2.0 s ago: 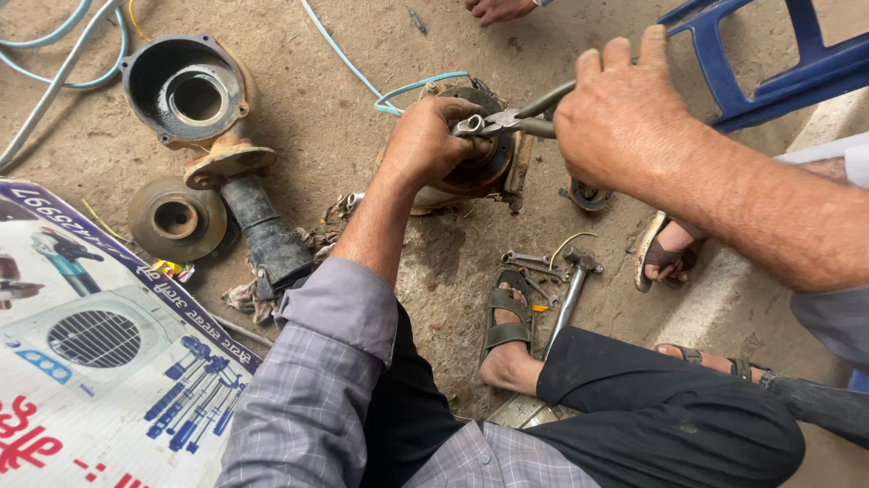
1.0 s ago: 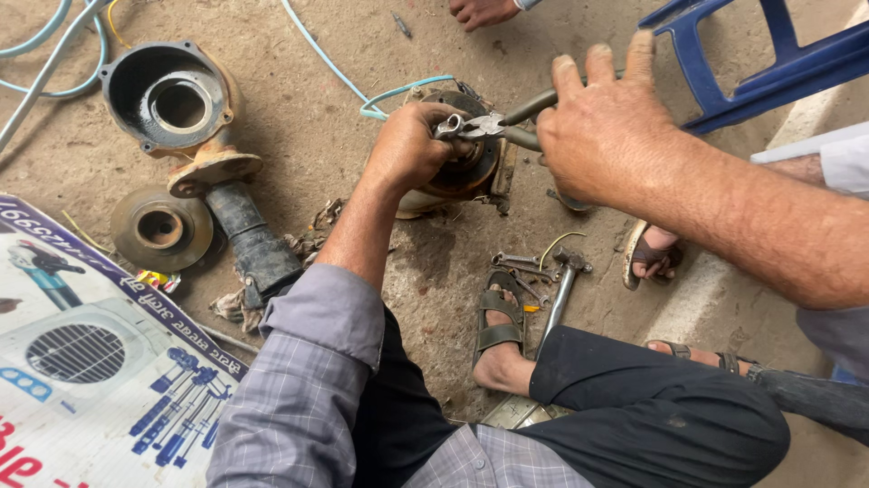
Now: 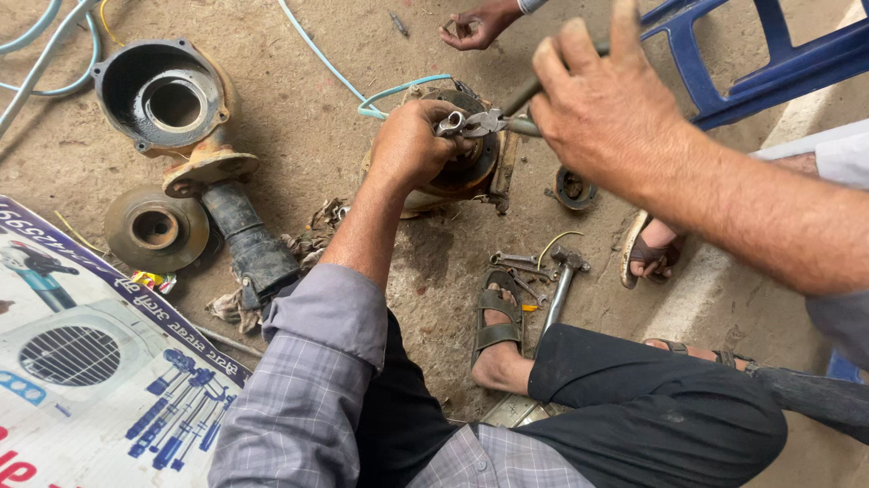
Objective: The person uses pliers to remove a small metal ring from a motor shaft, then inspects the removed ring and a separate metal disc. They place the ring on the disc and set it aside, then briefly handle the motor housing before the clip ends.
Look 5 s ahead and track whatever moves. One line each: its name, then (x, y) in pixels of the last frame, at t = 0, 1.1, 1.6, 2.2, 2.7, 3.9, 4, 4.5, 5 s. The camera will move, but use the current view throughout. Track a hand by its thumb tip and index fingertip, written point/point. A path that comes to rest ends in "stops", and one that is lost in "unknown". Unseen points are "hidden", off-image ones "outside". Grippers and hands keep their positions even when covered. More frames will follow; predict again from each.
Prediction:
pliers with dark green handles: (508, 118) (489, 166) (498, 133) (485, 106) (496, 120) (520, 212) (499, 238) (550, 176) (495, 162)
silver ring spanner: (449, 125) (440, 129) (436, 133) (432, 131) (432, 128) (438, 128) (437, 127) stops
left hand: (470, 149)/(464, 122) (454, 155)/(461, 124) (460, 160)/(454, 126) (461, 159)/(451, 116) (459, 159)/(455, 121) (461, 142)/(460, 122) (455, 139)/(450, 124) (458, 149)/(453, 117) (461, 151)/(459, 126)
right hand: (556, 114)/(572, 93) (502, 206)/(509, 188) (531, 127)/(539, 122) (523, 70)/(536, 76) (531, 106)/(539, 109) (524, 237)/(532, 232) (504, 260)/(509, 258) (544, 216)/(542, 191) (516, 213)/(523, 181)

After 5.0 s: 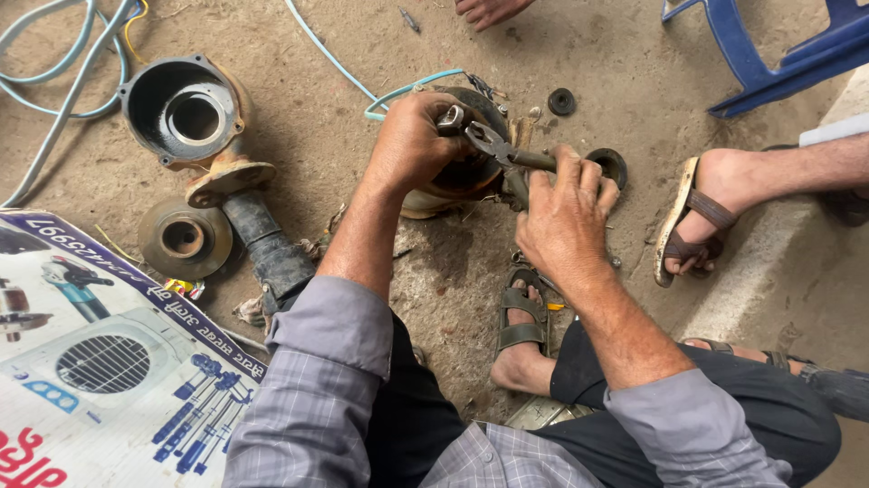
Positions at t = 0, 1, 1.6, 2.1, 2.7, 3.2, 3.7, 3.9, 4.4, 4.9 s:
pliers with dark green handles: (509, 159) (519, 141) (515, 95) (540, 244) (544, 213) (515, 141) (513, 114) (505, 109) (502, 105) (498, 100)
silver ring spanner: (449, 119) (454, 123) (451, 120) (347, 111) (347, 106) (437, 127) (453, 120) stops
left hand: (472, 149)/(469, 124) (479, 158)/(476, 116) (473, 154)/(476, 110) (483, 135)/(470, 131) (455, 126)/(448, 121) (472, 145)/(465, 117) (484, 142)/(476, 115) stops
right hand: (533, 211)/(539, 178) (561, 166)/(558, 149) (541, 89)/(536, 77) (520, 269)/(515, 266) (531, 232)/(539, 205) (555, 179)/(555, 166) (575, 123)/(578, 102) (574, 102)/(568, 93) (564, 87)/(572, 60) (562, 64)/(565, 34)

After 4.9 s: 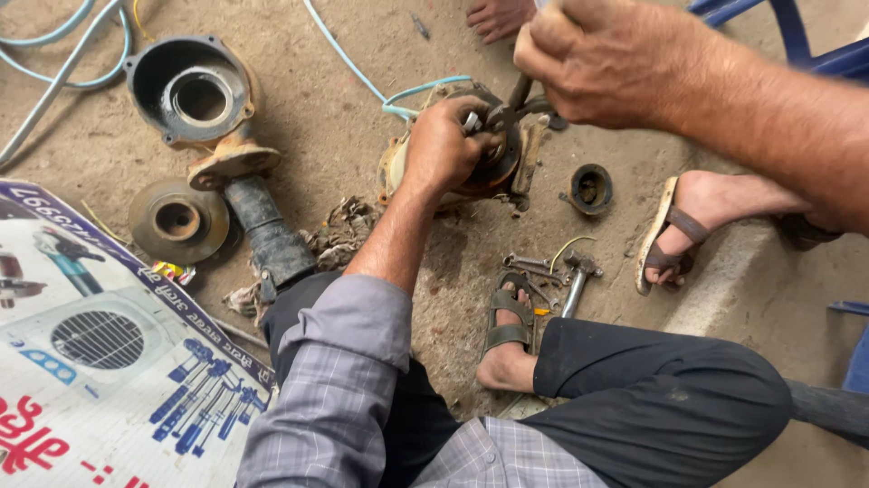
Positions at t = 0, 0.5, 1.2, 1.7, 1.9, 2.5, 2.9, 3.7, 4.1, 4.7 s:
right hand: (580, 76)/(585, 50) (607, 126)/(606, 108) (587, 134)/(600, 133) (556, 139)/(574, 115) (565, 134)/(570, 115) (573, 121)/(579, 114) (572, 131)/(580, 124) (579, 143)/(592, 116) (552, 152)/(586, 130) (595, 103)/(603, 91)

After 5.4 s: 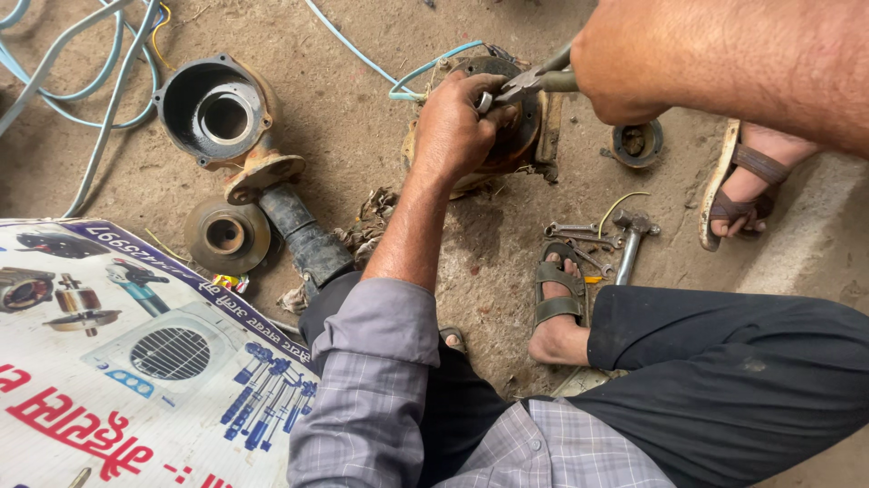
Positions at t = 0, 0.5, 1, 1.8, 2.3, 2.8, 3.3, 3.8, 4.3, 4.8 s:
pliers with dark green handles: (538, 80) (528, 85) (550, 67) (538, 124) (532, 138) (525, 140) (531, 83) (519, 72) (534, 132) (528, 85)
silver ring spanner: (483, 103) (477, 108) (471, 106) (487, 104) (485, 96) (482, 91) (480, 90) (407, 156) (483, 89) (478, 82)
left hand: (511, 113)/(500, 82) (510, 116)/(502, 80) (503, 118)/(497, 80) (497, 128)/(485, 88) (492, 133)/(483, 93) (494, 138)/(482, 94) (504, 138)/(479, 103) (499, 133)/(488, 92) (492, 128)/(492, 97) (502, 136)/(486, 103)
right hand: (614, 74)/(627, 67) (609, 50)/(625, 50) (650, 69)/(659, 50) (541, 178)/(563, 139) (538, 193)/(557, 152) (551, 184)/(557, 165) (579, 80)/(580, 77) (557, 52)/(568, 49) (561, 169)/(562, 153) (562, 77)/(575, 72)

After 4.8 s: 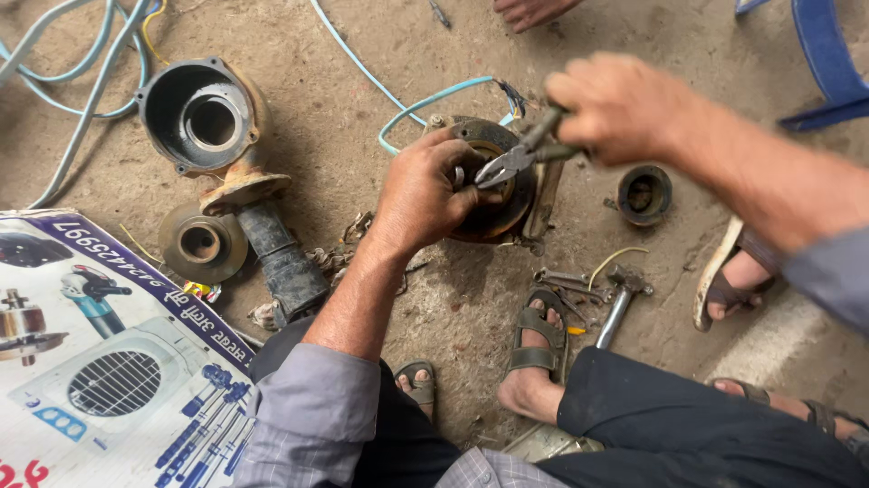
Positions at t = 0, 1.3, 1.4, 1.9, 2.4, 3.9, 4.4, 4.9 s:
pliers with dark green handles: (527, 153) (534, 173) (534, 163) (583, 194) (559, 203) (489, 343) stops
silver ring spanner: (458, 176) (362, 250) (354, 252) (393, 230) (338, 290) stops
rusty pump motor with blue cable: (486, 184) (486, 186) (489, 182) (486, 180) (491, 173) (456, 179) (468, 184) (533, 210)
left hand: (493, 199)/(481, 161) (492, 195)/(479, 154) (492, 194)/(480, 151) (486, 164)/(488, 91) (467, 126)/(459, 80) (438, 109)/(414, 111) (452, 128)/(432, 133) (543, 174)/(504, 160)
right hand: (568, 138)/(583, 138) (578, 176)/(582, 168) (576, 157)/(587, 148) (613, 207)/(612, 179) (583, 217)/(599, 201) (516, 181)/(539, 150) (481, 150)/(502, 112) (601, 186)/(586, 159)

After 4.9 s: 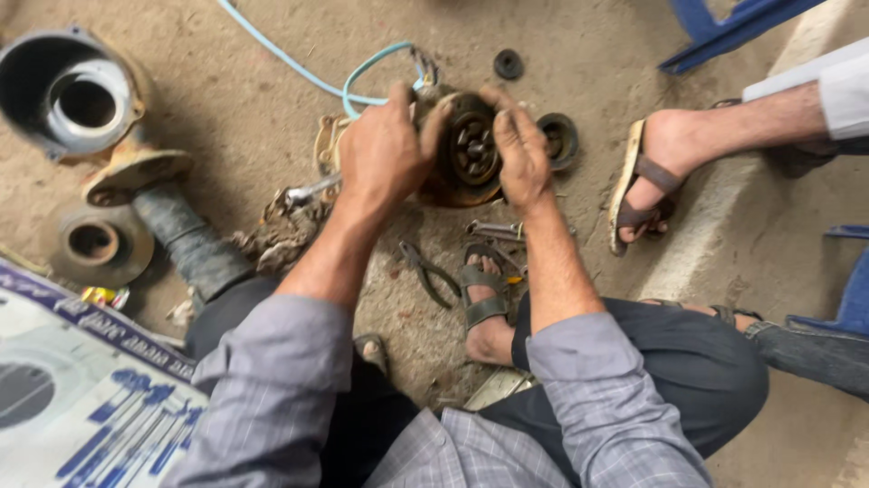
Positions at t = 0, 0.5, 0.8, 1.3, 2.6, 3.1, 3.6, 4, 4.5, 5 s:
rusty pump motor with blue cable: (445, 152) (443, 148) (395, 142) (375, 128) (374, 122) (356, 141) (385, 157) (404, 132) (401, 120) (409, 108)
small metal ring: hidden hidden hidden hidden hidden hidden hidden (309, 138) (305, 143) (340, 21)
left hand: (447, 111)/(410, 105) (441, 102)/(402, 87) (362, 92)/(339, 78) (327, 73)/(305, 65) (374, 213)/(361, 207) (266, 67)/(275, 79) (322, 133)/(292, 141) (328, 116)/(306, 124) (323, 118)/(289, 128) (347, 48)/(339, 33)
right hand: (503, 119)/(489, 98) (496, 112)/(480, 90) (432, 111)/(415, 90) (467, 92)/(453, 87) (478, 112)/(476, 122) (334, 56)/(331, 57) (437, 113)/(415, 90) (496, 82)/(473, 52) (479, 53)/(470, 22) (476, 22)/(462, 34)

